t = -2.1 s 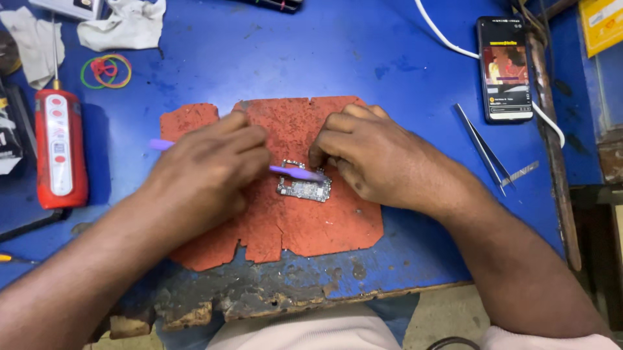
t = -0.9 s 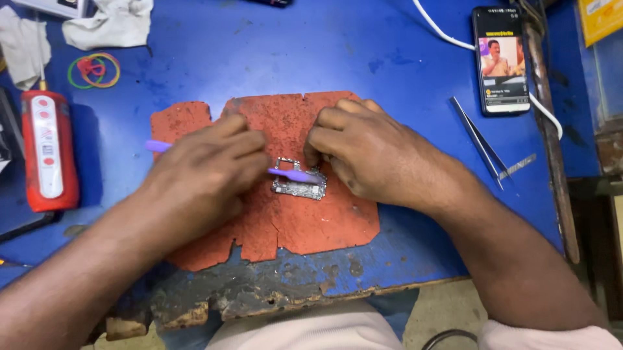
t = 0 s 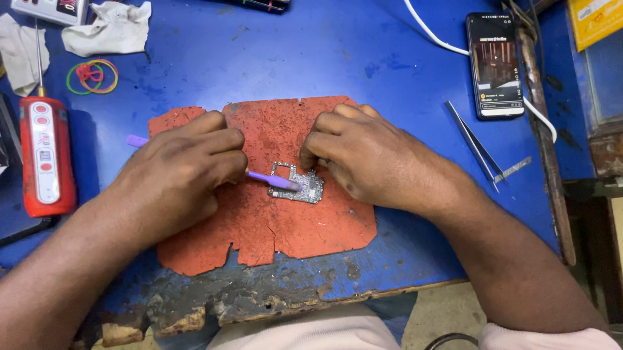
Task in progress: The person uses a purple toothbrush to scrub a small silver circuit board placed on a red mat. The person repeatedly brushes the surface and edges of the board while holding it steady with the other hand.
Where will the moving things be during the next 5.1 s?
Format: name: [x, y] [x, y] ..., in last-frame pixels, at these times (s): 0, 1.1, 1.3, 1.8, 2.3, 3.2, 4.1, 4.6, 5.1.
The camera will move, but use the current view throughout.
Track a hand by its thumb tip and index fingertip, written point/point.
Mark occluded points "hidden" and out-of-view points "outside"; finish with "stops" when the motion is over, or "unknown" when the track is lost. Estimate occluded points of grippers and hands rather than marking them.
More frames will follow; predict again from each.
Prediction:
purple toothbrush: [214, 164] [225, 179] [224, 174] [216, 164] [233, 178] [245, 176] [224, 171] [241, 173] [215, 166]
left hand: [224, 183]/[240, 178] [232, 186]/[240, 185] [229, 186]/[240, 182] [230, 179]/[244, 177] [240, 185]/[249, 184] [256, 190]/[253, 190] [237, 184]/[249, 180] [253, 178]/[251, 178] [229, 185]/[244, 175]
right hand: [329, 167]/[311, 165] [546, 19]/[532, 12] [531, 38]/[524, 23] [549, 21]/[549, 14] [550, 21]/[543, 11] [535, 22]/[527, 27] [541, 26]/[525, 29] [542, 11]/[537, 11] [549, 22]/[538, 17]

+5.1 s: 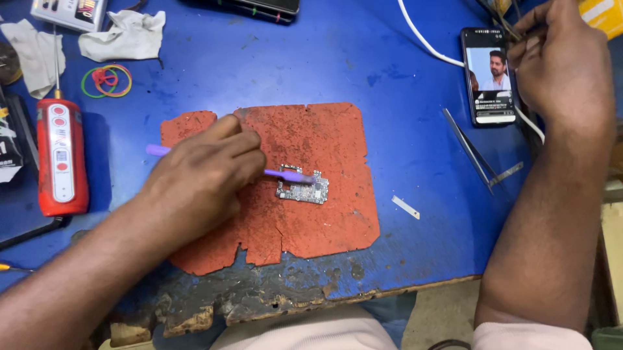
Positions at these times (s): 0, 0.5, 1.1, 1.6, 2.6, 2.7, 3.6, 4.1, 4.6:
purple toothbrush: [232, 165] [249, 174] [241, 170] [236, 163] [246, 173] [247, 172] [250, 178] [241, 168] [256, 173]
left hand: [244, 184]/[259, 174] [262, 177]/[264, 178] [246, 184]/[255, 177] [245, 185]/[257, 179] [245, 188]/[256, 182] [249, 183]/[257, 182] [254, 185]/[260, 184] [243, 183]/[263, 174] [262, 185]/[278, 177]
right hand: [540, 37]/[530, 33] [519, 51]/[518, 33] [539, 36]/[531, 28] [528, 40]/[527, 21] [527, 36]/[527, 15] [529, 36]/[528, 14] [532, 37]/[525, 16] [537, 37]/[525, 26] [540, 36]/[526, 23]

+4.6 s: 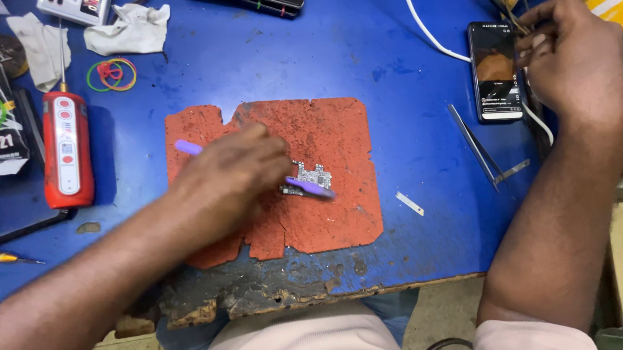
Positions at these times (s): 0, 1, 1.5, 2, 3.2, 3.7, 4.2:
purple toothbrush: [255, 170] [235, 161] [260, 176] [234, 162] [249, 168] [240, 165] [229, 155]
small silver circuit board: [307, 182] [307, 182] [307, 182] [307, 182] [301, 173] [297, 174] [290, 170]
left hand: [261, 182]/[277, 174] [244, 182]/[261, 176] [266, 182]/[270, 182] [236, 184]/[257, 173] [258, 168]/[263, 175] [241, 177]/[256, 172] [237, 174]/[254, 167]
right hand: [544, 30]/[530, 16] [541, 34]/[524, 22] [543, 31]/[526, 18] [536, 39]/[532, 13] [536, 39]/[529, 15] [528, 45]/[524, 18] [540, 33]/[535, 13]

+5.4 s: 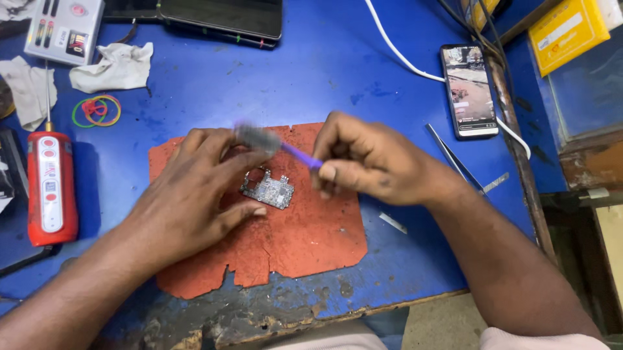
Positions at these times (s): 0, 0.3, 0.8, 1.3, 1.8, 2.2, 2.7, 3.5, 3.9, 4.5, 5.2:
purple toothbrush: [311, 162] [335, 157] [330, 163] [319, 177] [300, 191] [302, 193] [330, 179] [327, 180] [315, 189] [334, 178] [333, 182]
small silver circuit board: [270, 191] [271, 194] [277, 203] stops
left hand: [267, 213]/[266, 155] [261, 217]/[253, 178] [269, 229]/[254, 190] [271, 227]/[253, 190] [270, 228]/[252, 192] [270, 230]/[253, 192] [273, 226]/[257, 186] [270, 228]/[256, 188] stops
right hand: [324, 172]/[321, 165] [346, 162]/[342, 147] [338, 172]/[327, 163] [324, 188]/[319, 181] [320, 198]/[317, 185] [320, 200]/[316, 191] [337, 195]/[332, 182] [335, 195]/[328, 182] stops

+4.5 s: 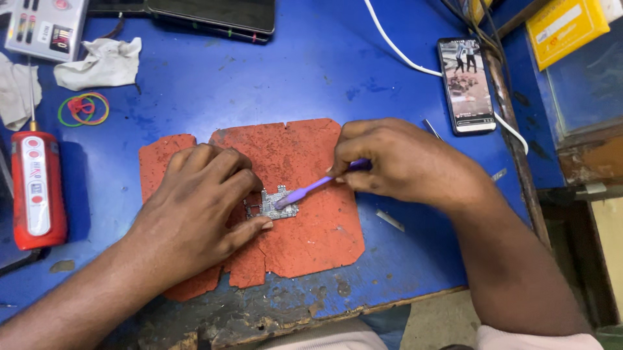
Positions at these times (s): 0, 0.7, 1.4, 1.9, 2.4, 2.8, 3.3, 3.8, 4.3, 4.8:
purple toothbrush: [331, 177] [331, 181] [324, 181] [307, 195] [324, 179] [308, 187] [315, 188] [323, 181] [305, 195] [327, 181]
right hand: [336, 196]/[328, 183] [332, 197]/[325, 186] [335, 197]/[324, 187] [327, 203]/[316, 193] [328, 196]/[319, 186] [325, 199]/[314, 187] [334, 197]/[322, 189] [338, 195]/[325, 184] [332, 203]/[316, 192] [329, 199]/[315, 189]

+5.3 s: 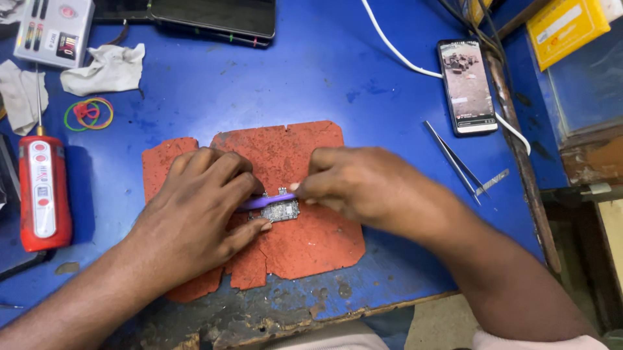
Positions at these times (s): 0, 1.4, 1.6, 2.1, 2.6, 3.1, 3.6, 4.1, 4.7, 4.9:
purple toothbrush: [302, 194] [371, 129] [352, 149] [316, 180] [308, 168] [301, 174] [303, 181] [295, 190] [300, 187] [317, 166]
small silver circuit board: [275, 207] [276, 207] [275, 206] [275, 213] [277, 221] [276, 218] [279, 216] stops
left hand: [266, 228]/[254, 190] [265, 228]/[260, 188] [269, 231]/[269, 191] [262, 231]/[266, 194] [260, 239]/[265, 201] [242, 231]/[263, 198] [251, 230]/[263, 193] [250, 230]/[262, 192] [253, 228]/[264, 189] [255, 227]/[264, 189]
right hand: [328, 204]/[312, 192] [383, 143]/[377, 128] [360, 152]/[351, 138] [329, 178]/[326, 160] [327, 160]/[323, 148] [310, 164]/[305, 158] [312, 170]/[307, 164] [321, 165]/[306, 162] [324, 168]/[315, 164] [317, 164]/[312, 157]

